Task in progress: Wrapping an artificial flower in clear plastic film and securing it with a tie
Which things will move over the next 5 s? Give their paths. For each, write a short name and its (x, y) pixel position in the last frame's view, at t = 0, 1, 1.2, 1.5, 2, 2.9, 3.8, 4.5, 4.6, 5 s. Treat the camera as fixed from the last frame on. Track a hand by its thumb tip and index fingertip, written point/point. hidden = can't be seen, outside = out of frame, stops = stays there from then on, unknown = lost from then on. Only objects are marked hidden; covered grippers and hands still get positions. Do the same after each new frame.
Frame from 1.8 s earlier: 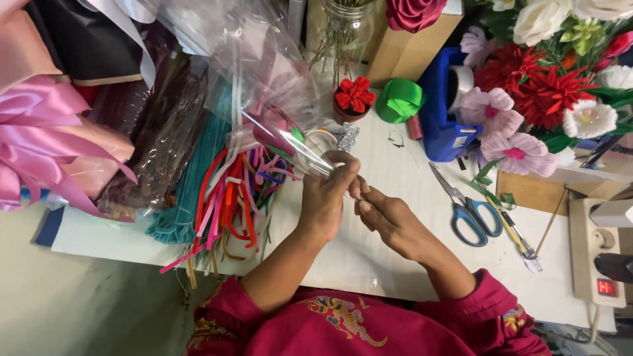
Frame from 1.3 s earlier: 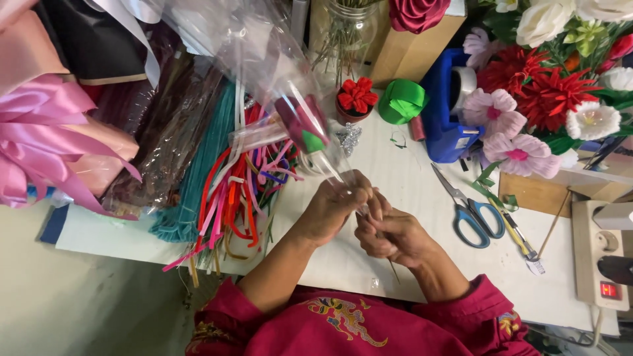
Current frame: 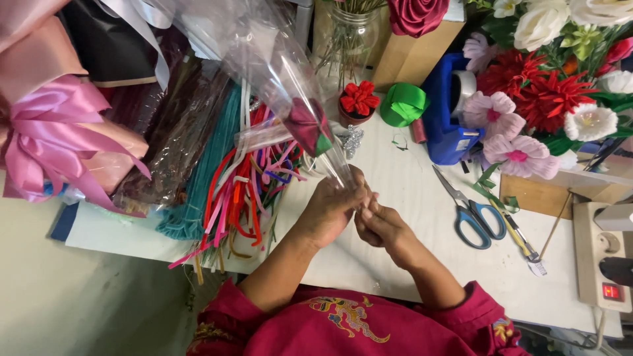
dark red artificial rose in a clear plastic sleeve: (318, 145) (381, 140) (333, 103) (298, 100) (301, 103) (299, 107) (300, 105) (299, 101) (298, 104) (291, 102)
left hand: (366, 186)/(363, 186) (362, 187)/(354, 197) (353, 158)/(355, 170) (342, 139)/(349, 150) (347, 141)/(347, 146) (347, 142)/(343, 143) (359, 151)/(351, 148) (363, 155)/(357, 153) (364, 157)/(359, 154) (358, 152)/(355, 148)
right hand: (364, 209)/(357, 227) (469, 163)/(450, 150) (439, 175)/(424, 164) (357, 223)/(350, 214) (367, 219)/(366, 236) (366, 218)/(360, 231) (367, 214)/(360, 223) (370, 214)/(363, 225) (372, 214)/(365, 225) (367, 220)/(361, 229)

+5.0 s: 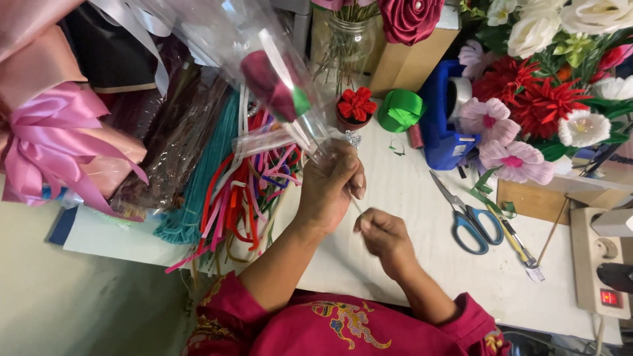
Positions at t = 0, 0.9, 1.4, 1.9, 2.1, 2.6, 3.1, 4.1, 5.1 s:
dark red artificial rose in a clear plastic sleeve: (289, 107) (294, 105) (293, 103) (292, 106) (302, 105) (303, 107) (304, 128) (297, 129) (326, 121)
left hand: (355, 156)/(352, 153) (359, 158)/(353, 152) (362, 152)/(359, 149) (361, 157)/(355, 149) (361, 155)/(358, 148) (364, 162)/(366, 148) (375, 168)/(373, 155) (376, 169)/(376, 152) (373, 180)/(379, 170)
right hand: (364, 224)/(359, 233) (371, 219)/(367, 233) (369, 212)/(364, 220) (371, 219)/(369, 233) (364, 216)/(359, 221) (366, 212)/(360, 221) (374, 214)/(368, 218) (371, 213)/(364, 216) (370, 217)/(362, 231)

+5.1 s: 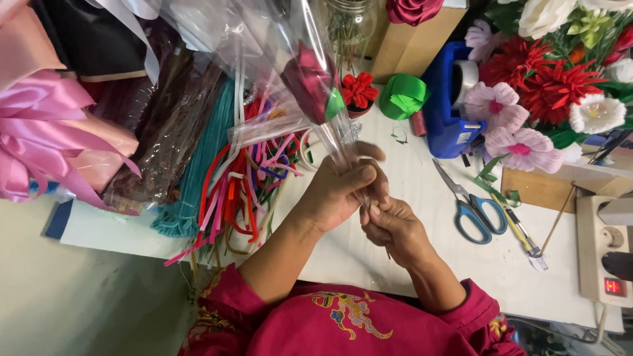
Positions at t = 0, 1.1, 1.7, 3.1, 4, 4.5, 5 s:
dark red artificial rose in a clear plastic sleeve: (325, 108) (315, 142) (298, 141) (320, 223) (379, 171) (415, 132) (414, 117)
left hand: (375, 169)/(381, 159) (353, 149)/(358, 128) (357, 173)/(367, 176) (320, 162)/(370, 117) (348, 186)/(395, 135) (407, 209)/(411, 139) (400, 184)/(392, 141)
right hand: (372, 207)/(363, 221) (364, 158)/(347, 126) (348, 189)/(333, 179) (381, 215)/(368, 144) (408, 162)/(424, 95) (444, 137)/(435, 91) (437, 110)/(433, 87)

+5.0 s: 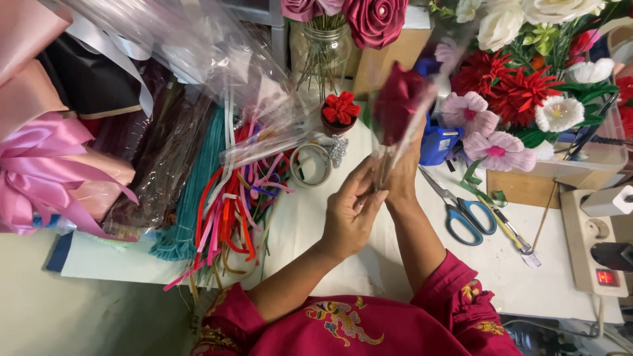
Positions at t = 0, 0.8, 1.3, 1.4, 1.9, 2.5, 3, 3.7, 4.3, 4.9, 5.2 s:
dark red artificial rose in a clear plastic sleeve: (392, 129) (266, 134) (257, 137) (259, 145) (267, 151) (278, 137) (283, 142) (276, 153) (285, 147) stops
left hand: (384, 192)/(373, 152) (356, 183)/(335, 145) (319, 164)/(321, 157) (318, 164)/(319, 157) (321, 167)/(313, 164) (324, 166)/(317, 164) (325, 170)/(323, 170) (331, 169)/(323, 167) (336, 165)/(332, 167) (324, 169)/(323, 166) (327, 164)/(323, 167)
right hand: (412, 121)/(408, 100) (360, 191)/(349, 193) (352, 208)/(347, 204) (352, 207)/(346, 206) (352, 216)/(344, 220) (353, 229)/(350, 243) (361, 233)/(360, 246) (355, 229)/(347, 231) (357, 224)/(347, 225) (363, 239)/(361, 251) (359, 225)/(346, 233)

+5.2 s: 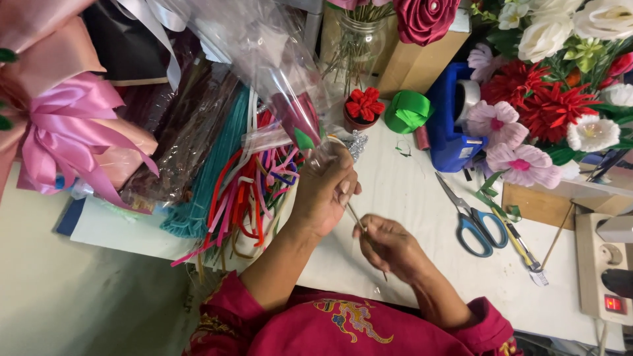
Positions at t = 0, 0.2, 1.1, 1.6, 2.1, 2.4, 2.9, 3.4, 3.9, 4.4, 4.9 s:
dark red artificial rose in a clear plastic sleeve: (308, 137) (308, 141) (327, 146) (321, 157) (331, 145) (328, 145) (309, 139) (285, 130) (292, 126) (294, 129) (280, 129)
left hand: (349, 158)/(344, 161) (352, 156)/(346, 154) (371, 182)/(363, 174) (370, 175)/(362, 171) (370, 185)/(371, 165) (375, 190)/(371, 185) (351, 172)/(351, 172) (330, 147)/(329, 161) (333, 154)/(331, 166) (341, 158)/(335, 161) (336, 149)/(333, 147)
right hand: (371, 223)/(356, 230) (365, 214)/(353, 203) (354, 225)/(352, 237) (358, 211)/(360, 215) (360, 223)/(360, 236) (354, 224)/(358, 235) (356, 228)/(350, 237) (354, 221)/(347, 215) (358, 227)/(353, 240) (355, 222)/(349, 233) (357, 217)/(349, 228)

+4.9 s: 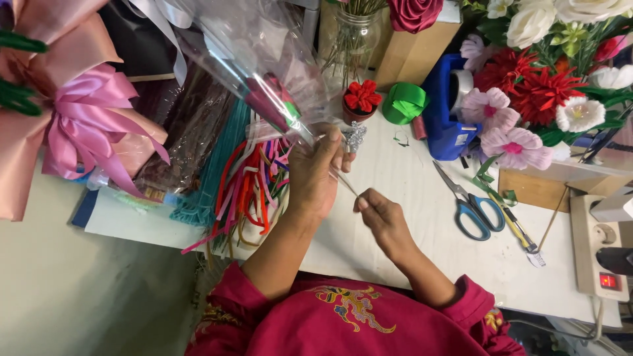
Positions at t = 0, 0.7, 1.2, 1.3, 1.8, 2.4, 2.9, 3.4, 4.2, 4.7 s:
dark red artificial rose in a clear plastic sleeve: (285, 118) (308, 120) (304, 124) (305, 120) (295, 120) (320, 133) (331, 138) (317, 130) (329, 144) (328, 149)
left hand: (338, 134)/(336, 132) (349, 150)/(347, 146) (353, 146)/(349, 147) (353, 147)/(350, 148) (343, 139)/(340, 142) (361, 149)/(364, 153) (371, 154)/(368, 162) (362, 152)/(361, 156) (369, 154)/(370, 173) (371, 171)/(369, 176)
right hand: (360, 202)/(352, 213) (365, 215)/(365, 228) (364, 212)/(358, 223) (365, 217)/(361, 230) (358, 212)/(350, 226) (362, 216)/(353, 227) (367, 219)/(366, 227) (370, 226)/(367, 240) (358, 204)/(352, 202) (365, 206)/(371, 224)

